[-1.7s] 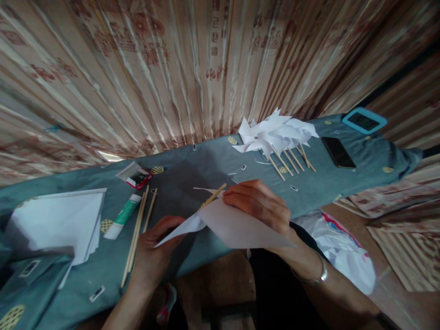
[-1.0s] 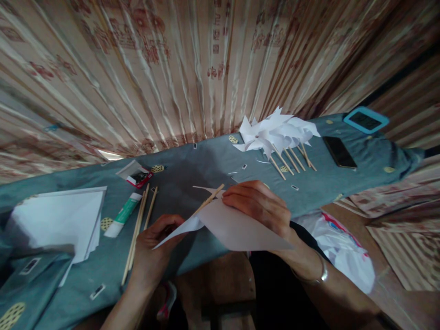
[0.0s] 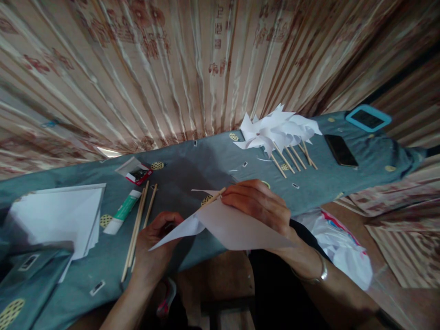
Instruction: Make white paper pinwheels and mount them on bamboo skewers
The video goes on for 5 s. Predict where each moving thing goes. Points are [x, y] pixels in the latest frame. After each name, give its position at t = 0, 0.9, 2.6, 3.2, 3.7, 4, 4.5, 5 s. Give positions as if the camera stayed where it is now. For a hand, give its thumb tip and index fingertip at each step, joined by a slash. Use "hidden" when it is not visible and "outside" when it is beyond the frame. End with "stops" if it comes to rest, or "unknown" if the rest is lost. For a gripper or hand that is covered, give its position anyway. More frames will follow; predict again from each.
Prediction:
white paper pinwheel: [215, 223] [215, 217] [219, 213] [219, 219] [223, 215] [223, 215] [223, 214] [223, 206]
bamboo skewer: [199, 209] [204, 205] [194, 210] [188, 209] [197, 216] [211, 202] [212, 202] [215, 198]
left hand: [188, 226]/[183, 225] [182, 225]/[178, 224] [183, 227]/[183, 225] [177, 225]/[181, 223] [183, 230]/[187, 228] [179, 234]/[186, 226] stops
right hand: [232, 219]/[219, 203] [231, 217]/[220, 206] [228, 212]/[221, 210] [233, 212]/[225, 209] [233, 212]/[225, 203] [236, 213]/[227, 203] [236, 212]/[228, 204] [228, 204]/[223, 204]

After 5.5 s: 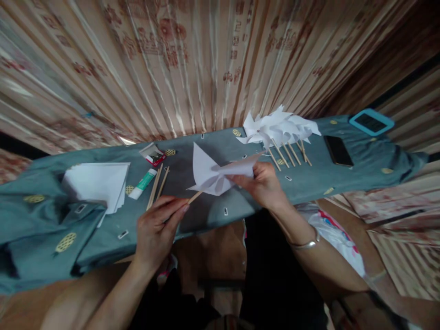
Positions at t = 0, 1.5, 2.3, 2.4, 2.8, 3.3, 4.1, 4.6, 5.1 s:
white paper pinwheel: [217, 173] [204, 214] stops
bamboo skewer: [194, 198] [200, 258] [204, 257] [205, 256] [206, 254] [209, 253] [209, 249] stops
left hand: [187, 205]/[192, 204] [204, 253]/[204, 250] [209, 253]/[208, 251] [209, 253]/[209, 251] [209, 252]/[211, 250] [210, 250]/[214, 250] stops
right hand: [225, 176]/[225, 173] [208, 211]/[208, 207] stops

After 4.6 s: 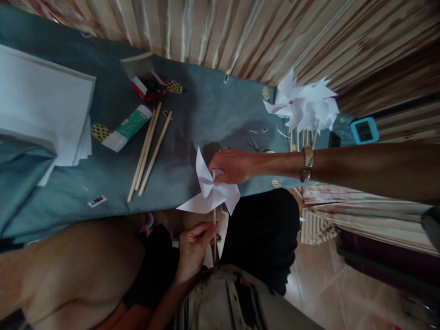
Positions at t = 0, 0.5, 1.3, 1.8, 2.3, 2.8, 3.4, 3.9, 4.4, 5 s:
bamboo skewer: [214, 223] [215, 222] [217, 226] [218, 225] [217, 225] [219, 224] [219, 222] [221, 220] [221, 224] [223, 224]
left hand: [218, 226]/[218, 226] [218, 225]/[219, 225] [225, 226]/[220, 225] [224, 225]/[221, 224] [222, 225]/[219, 224] [222, 224]/[220, 224] [224, 224]/[222, 224] [225, 223]/[224, 223] [229, 226]/[225, 224] [229, 215]/[228, 219]

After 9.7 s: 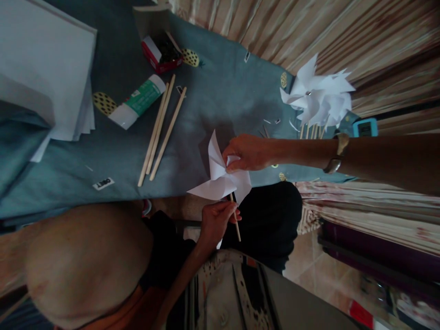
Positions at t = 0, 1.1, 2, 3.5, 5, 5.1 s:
white paper pinwheel: [225, 173] [225, 173] [226, 173] [247, 33] [253, 43] [255, 51]
bamboo skewer: [234, 208] [234, 208] [235, 210] [244, 121] [245, 120] [246, 125]
left hand: [241, 202]/[239, 209] [241, 201]/[239, 209] [243, 204]/[240, 210] [265, 110]/[246, 121] [255, 132]/[243, 125] [255, 136]/[245, 129]
right hand: [228, 170]/[229, 170] [229, 170]/[229, 169] [229, 170]/[229, 169] [264, 132]/[249, 147] [273, 113]/[257, 115] [284, 106]/[267, 102]

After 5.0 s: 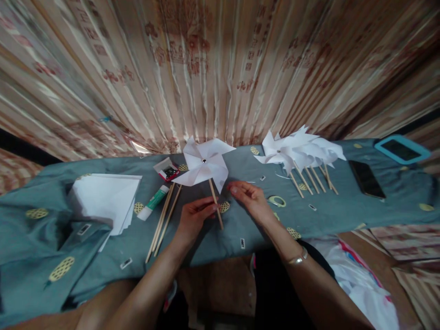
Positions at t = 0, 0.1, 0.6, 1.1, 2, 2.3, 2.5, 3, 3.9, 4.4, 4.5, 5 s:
white paper pinwheel: [204, 161] [207, 163] [216, 166] [215, 167] [217, 166] [217, 167] [217, 167] [219, 167] [244, 182] [247, 184] [248, 185] [233, 170]
bamboo skewer: [214, 197] [217, 200] [222, 202] [224, 212] [222, 201] [222, 201] [224, 209] [222, 202] [231, 217] [232, 220] [233, 221] [227, 208]
left hand: [221, 205]/[217, 199] [224, 207]/[220, 201] [228, 211]/[226, 204] [228, 210]/[226, 203] [229, 211]/[226, 204] [228, 211]/[226, 203] [229, 211]/[227, 204] [229, 211]/[226, 204] [235, 228]/[233, 220] [236, 231]/[234, 222] [236, 232]/[235, 224] [234, 219]/[228, 211]
right hand: [229, 189]/[228, 188] [233, 184]/[232, 179] [232, 183]/[233, 180] [231, 187]/[230, 186] [236, 185]/[234, 189] [237, 185]/[236, 193] [232, 188]/[231, 197] [230, 192]/[228, 198] [280, 162]/[253, 163] [275, 172]/[257, 167] stops

